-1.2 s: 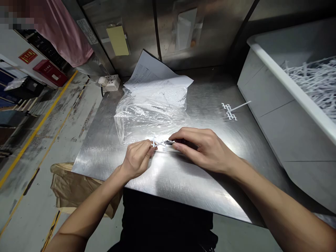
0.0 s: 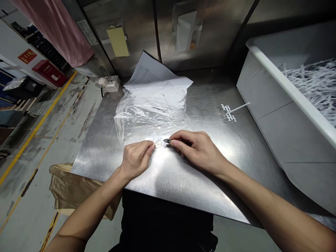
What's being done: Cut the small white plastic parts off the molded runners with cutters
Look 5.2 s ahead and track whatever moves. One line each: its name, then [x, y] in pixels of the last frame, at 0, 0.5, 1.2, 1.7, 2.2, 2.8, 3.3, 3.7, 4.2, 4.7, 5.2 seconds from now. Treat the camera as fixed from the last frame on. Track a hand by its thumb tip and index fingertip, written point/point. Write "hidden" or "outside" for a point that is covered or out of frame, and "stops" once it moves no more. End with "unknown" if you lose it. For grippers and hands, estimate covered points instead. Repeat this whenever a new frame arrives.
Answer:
small black cutters: [168, 141] [167, 143] [166, 144] [168, 138] [169, 138] [167, 140] [174, 129] [174, 131] [169, 129] [171, 133] [173, 132]
white plastic molded runner: [159, 142] [157, 143] [157, 142] [158, 141] [126, 148] hidden hidden hidden hidden hidden hidden
left hand: [152, 146]/[154, 149] [151, 145]/[153, 148] [151, 144]/[152, 148] [151, 143]/[152, 147] [125, 152]/[126, 152] [79, 186]/[79, 181] [167, 155]/[164, 155] [162, 144]/[161, 146] [169, 117]/[179, 110] unknown
right hand: [171, 140]/[169, 144] [169, 144]/[167, 145] [169, 143]/[167, 147] [170, 138]/[169, 142] [171, 140]/[170, 141] [168, 142]/[168, 142] [177, 133]/[176, 134] [176, 133]/[175, 133] [169, 131]/[168, 129] [169, 130]/[169, 126] [170, 131]/[168, 129]

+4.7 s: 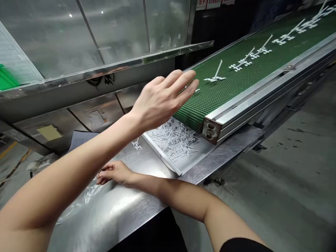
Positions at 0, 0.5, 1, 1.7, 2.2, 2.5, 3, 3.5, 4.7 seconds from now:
small black cutters: [98, 176] [97, 176] [96, 176] [98, 186] [96, 188] [98, 187] [97, 189] [96, 191] [98, 188]
white plastic molded runner: [197, 90] [183, 82] [87, 185] [101, 195] [103, 197] [103, 195] [104, 196] [105, 197] [96, 194]
left hand: [176, 93]/[191, 87] [174, 84]/[171, 92] [81, 192]/[84, 192] [91, 200]/[93, 200] [92, 201]/[94, 203] [93, 202]/[95, 202] [93, 201]/[96, 200] [93, 202]/[97, 200] [84, 200]/[89, 200]
right hand: [91, 175]/[98, 173] [90, 175]/[97, 175] [93, 184]/[97, 178] [101, 187]/[100, 187] [100, 189]/[98, 188] [101, 187]/[101, 190] [99, 189]/[100, 190] [98, 191]/[99, 192] [100, 187]/[101, 188]

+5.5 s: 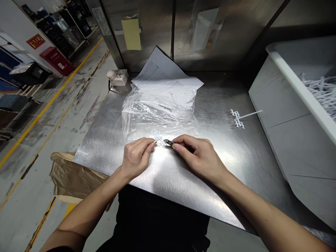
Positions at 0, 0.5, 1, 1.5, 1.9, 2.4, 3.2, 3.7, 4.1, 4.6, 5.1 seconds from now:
white plastic molded runner: [159, 141] [159, 141] [158, 139] [160, 143] [164, 146] [167, 148] [167, 149] [167, 147] [167, 150] [168, 149] [160, 142]
left hand: [152, 143]/[156, 147] [152, 143]/[155, 145] [152, 143]/[155, 145] [154, 143]/[156, 147] [157, 148]/[161, 151] [159, 151]/[162, 153] [160, 151]/[163, 154] [160, 150]/[162, 153] [160, 150]/[161, 153] [162, 152]/[162, 153] [152, 145]/[156, 151]

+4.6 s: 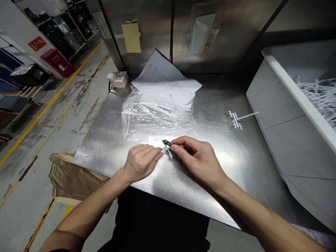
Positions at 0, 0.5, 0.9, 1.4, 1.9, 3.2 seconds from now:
white plastic molded runner: [167, 150] [159, 143] stops
left hand: [161, 153]/[161, 154] [151, 146]/[155, 152] [151, 145]/[156, 149] [151, 145]/[157, 149] [152, 145]/[156, 148] [153, 144]/[155, 146]

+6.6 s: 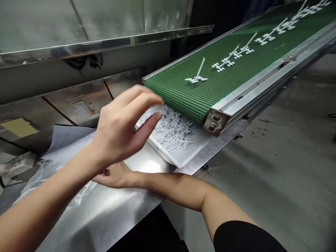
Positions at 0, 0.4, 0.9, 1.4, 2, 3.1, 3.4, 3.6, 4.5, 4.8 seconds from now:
small black cutters: hidden [90, 176] [97, 174] [102, 172] [96, 176] [95, 180] [97, 180] [96, 178] [94, 184] [93, 185]
white plastic molded runner: [197, 78] [206, 76] [145, 134] [86, 190] [87, 187] [92, 188] [92, 188] [90, 187] [91, 190] [92, 191]
left hand: [164, 111]/[168, 105] [207, 72]/[198, 79] unknown

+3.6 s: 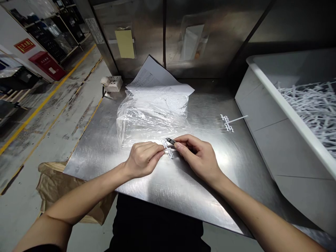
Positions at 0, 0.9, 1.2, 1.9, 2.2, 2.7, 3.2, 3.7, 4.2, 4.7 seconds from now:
small black cutters: [171, 141] [168, 146] [168, 147] [169, 149] [168, 148] [169, 144] [171, 143] [169, 145] [170, 143] [169, 145]
white plastic molded runner: [167, 148] [167, 152] [167, 153] [167, 153] [167, 153] [168, 150] [160, 142] stops
left hand: [164, 151]/[166, 152] [163, 151]/[166, 152] [162, 151]/[165, 152] [162, 151]/[162, 156] [162, 152]/[165, 155] [164, 152]/[166, 151] [153, 142]/[155, 149] [155, 143]/[157, 149] [155, 143]/[156, 145] [153, 143]/[155, 146]
right hand: [174, 144]/[172, 145] [172, 149]/[171, 148] [172, 149]/[170, 148] [173, 151]/[171, 149] [172, 150]/[170, 148] [172, 144]/[171, 148] stops

